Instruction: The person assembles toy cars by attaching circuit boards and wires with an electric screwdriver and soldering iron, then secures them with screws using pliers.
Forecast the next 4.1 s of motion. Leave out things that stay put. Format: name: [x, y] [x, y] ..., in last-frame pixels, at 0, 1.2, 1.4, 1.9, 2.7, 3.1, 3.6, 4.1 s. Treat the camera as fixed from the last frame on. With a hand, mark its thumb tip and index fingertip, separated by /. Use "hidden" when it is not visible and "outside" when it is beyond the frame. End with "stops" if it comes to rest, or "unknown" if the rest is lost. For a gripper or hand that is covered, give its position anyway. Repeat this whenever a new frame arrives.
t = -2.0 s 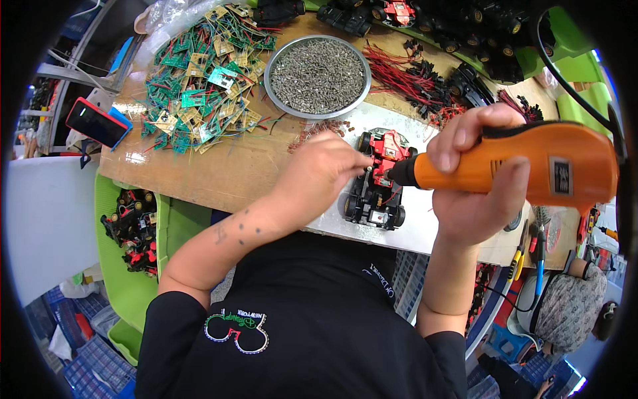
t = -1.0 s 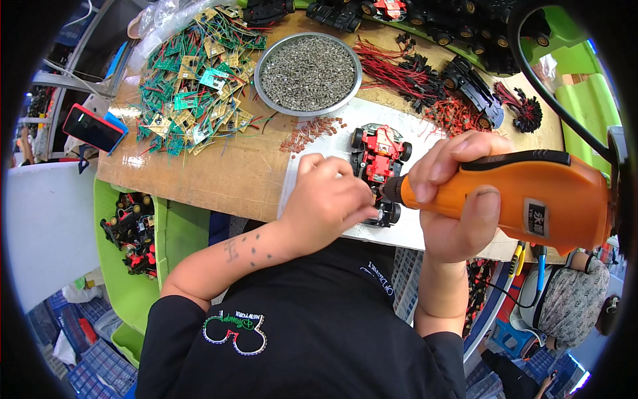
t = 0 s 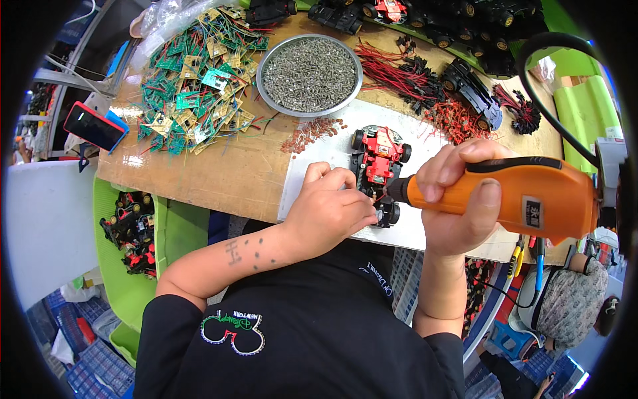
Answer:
orange electric screwdriver: [500, 195] [510, 226] [505, 227] [499, 229] [493, 211] [557, 179] stops
blue-handled soldering iron: [540, 262] [540, 262] [540, 262] [540, 262] [540, 262] [540, 262] [543, 250] [493, 266]
left hand: [371, 221]/[364, 213] [364, 207]/[361, 198] [365, 210]/[361, 199] [366, 211]/[364, 203] [374, 224]/[370, 182] [400, 176]/[385, 156] [399, 154]/[403, 152] [375, 171]/[384, 165]
right hand: [485, 186]/[459, 144] [515, 233]/[482, 172] [513, 236]/[475, 170] [502, 243]/[468, 173] [463, 224]/[443, 178] [516, 217]/[540, 195] [543, 242]/[546, 231] [479, 254]/[487, 255]

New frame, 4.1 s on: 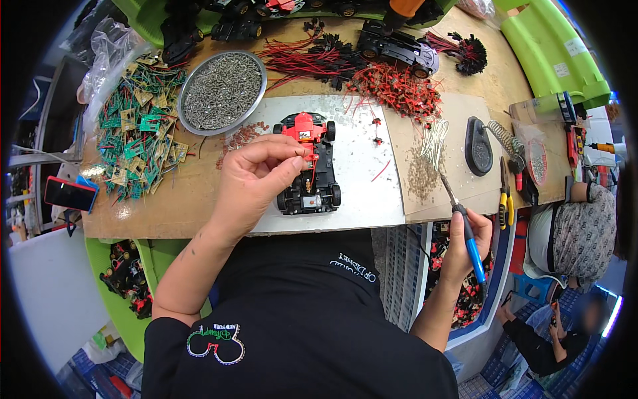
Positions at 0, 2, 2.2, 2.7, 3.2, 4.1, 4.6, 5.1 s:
blue-handled soldering iron: [465, 224] [390, 224] [364, 194] [355, 198] [359, 192] [263, 184] [350, 177] [335, 170]
left hand: [297, 162]/[305, 152] [304, 194]/[299, 193] [304, 194]/[299, 192] [307, 189]/[297, 186] [233, 174]/[224, 162] [265, 193]/[266, 180] [297, 192]/[306, 185] [284, 199]/[295, 158]
right hand: [456, 214]/[467, 212] [368, 223]/[380, 210] [346, 191]/[355, 162] [339, 200]/[346, 177] [363, 184]/[368, 162] [283, 196]/[262, 177] [333, 191]/[344, 163] [325, 188]/[337, 158]

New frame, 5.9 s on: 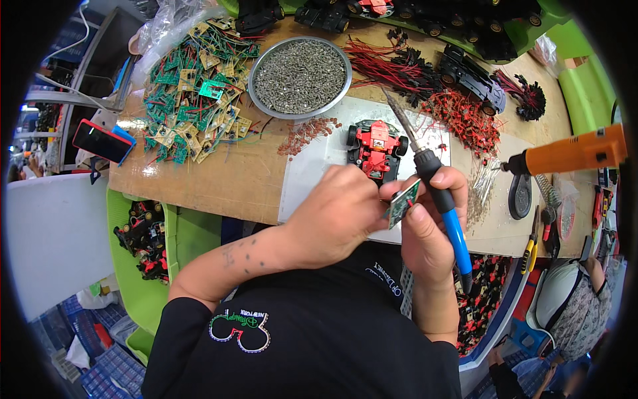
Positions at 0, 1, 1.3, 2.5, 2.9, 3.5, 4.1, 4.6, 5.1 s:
blue-handled soldering iron: [440, 192] [438, 212] [440, 213] [428, 263] [428, 259] [437, 198] [432, 198] [428, 195] [431, 257]
green and tan circuit board with wires: [404, 202] [399, 202] [401, 200] [392, 191] [390, 183] [395, 192] [393, 194] [392, 196] [398, 184]
left hand: [382, 227]/[385, 211] [383, 209]/[380, 201] [382, 207]/[379, 198] [376, 196]/[372, 192] [377, 194]/[373, 192] [362, 189]/[362, 185] [373, 194]/[377, 184] [377, 198]/[377, 194] [378, 186]/[377, 187]
right hand: [411, 213]/[435, 176] [410, 207]/[420, 190] [413, 205]/[422, 190] [413, 262]/[431, 242] [412, 255]/[426, 238] [403, 188]/[418, 161] [403, 191]/[416, 173] [402, 191]/[413, 173] [416, 254]/[434, 235]

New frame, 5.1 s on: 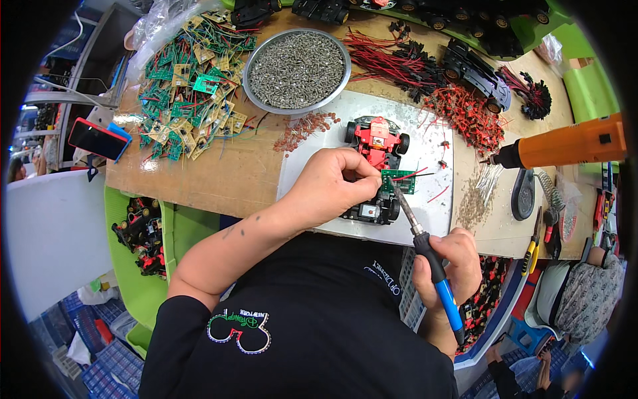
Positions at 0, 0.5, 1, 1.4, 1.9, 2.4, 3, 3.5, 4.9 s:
blue-handled soldering iron: [431, 259] [431, 255] [442, 199] [429, 196] [422, 208] [414, 213] [412, 196] [427, 250] [431, 250]
green and tan circuit board with wires: [398, 182] [397, 181] [397, 179] [389, 187] [379, 198] [331, 197] [364, 213] [359, 209] [359, 209]
left hand: [376, 184]/[376, 185] [379, 183]/[376, 186] [379, 184]/[377, 181] [388, 193]/[391, 184] [382, 185]/[378, 171] [343, 172]/[343, 170] [369, 192]/[367, 187] [368, 188]/[361, 183] [368, 188]/[361, 182]
right hand: [415, 256]/[434, 237] [412, 255]/[434, 234] [408, 187]/[429, 167] [396, 189]/[416, 166] [378, 211]/[408, 187] [389, 205]/[401, 192] [394, 192]/[397, 174] [410, 238]/[422, 220] [414, 237]/[424, 222]

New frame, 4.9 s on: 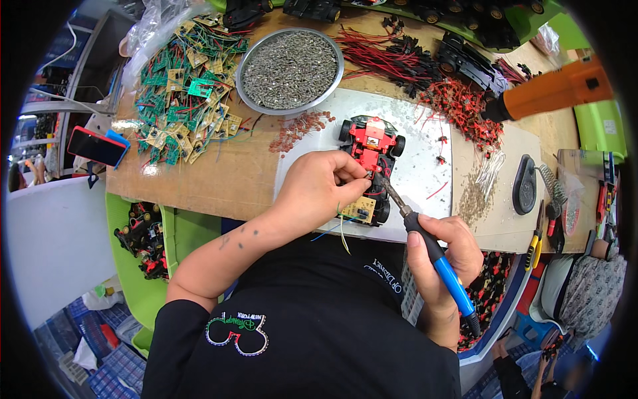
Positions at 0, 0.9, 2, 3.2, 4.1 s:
blue-handled soldering iron: [431, 247] [417, 245] [392, 208] [436, 214] [435, 215]
green and tan circuit board with wires: [358, 208] [358, 208] [355, 197] [360, 189] [360, 189]
left hand: [365, 185]/[358, 180] [351, 183]/[345, 179] [340, 189]/[348, 180] [364, 151]/[353, 149] [367, 150]/[356, 148]
right hand: [413, 234]/[423, 219] [397, 231]/[407, 216] [367, 211]/[370, 191] [415, 202]/[430, 188] [415, 205]/[428, 189]

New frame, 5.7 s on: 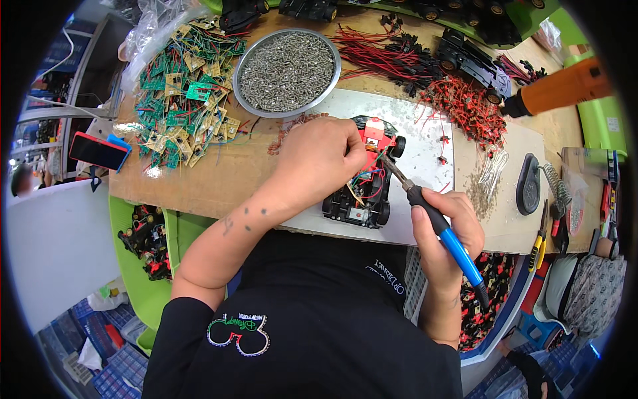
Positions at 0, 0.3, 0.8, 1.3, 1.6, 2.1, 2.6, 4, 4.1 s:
blue-handled soldering iron: [435, 218] [439, 226] [448, 265] [420, 283] [419, 283] [428, 277] [430, 273] [416, 222] [416, 214]
left hand: [359, 147]/[349, 148] [357, 145]/[348, 144] [352, 218]/[357, 210] [349, 222]/[347, 219] [352, 221]/[350, 218] [351, 225]/[357, 216] [351, 214]/[354, 211] [282, 163]/[279, 157] [277, 162]/[273, 158]
right hand: [412, 210]/[425, 193] [418, 219]/[432, 202] [430, 256]/[444, 241] [406, 278]/[416, 264] [403, 275]/[412, 263] [411, 272]/[423, 259] [411, 265]/[422, 252] [385, 219]/[400, 196] [387, 212]/[402, 189]

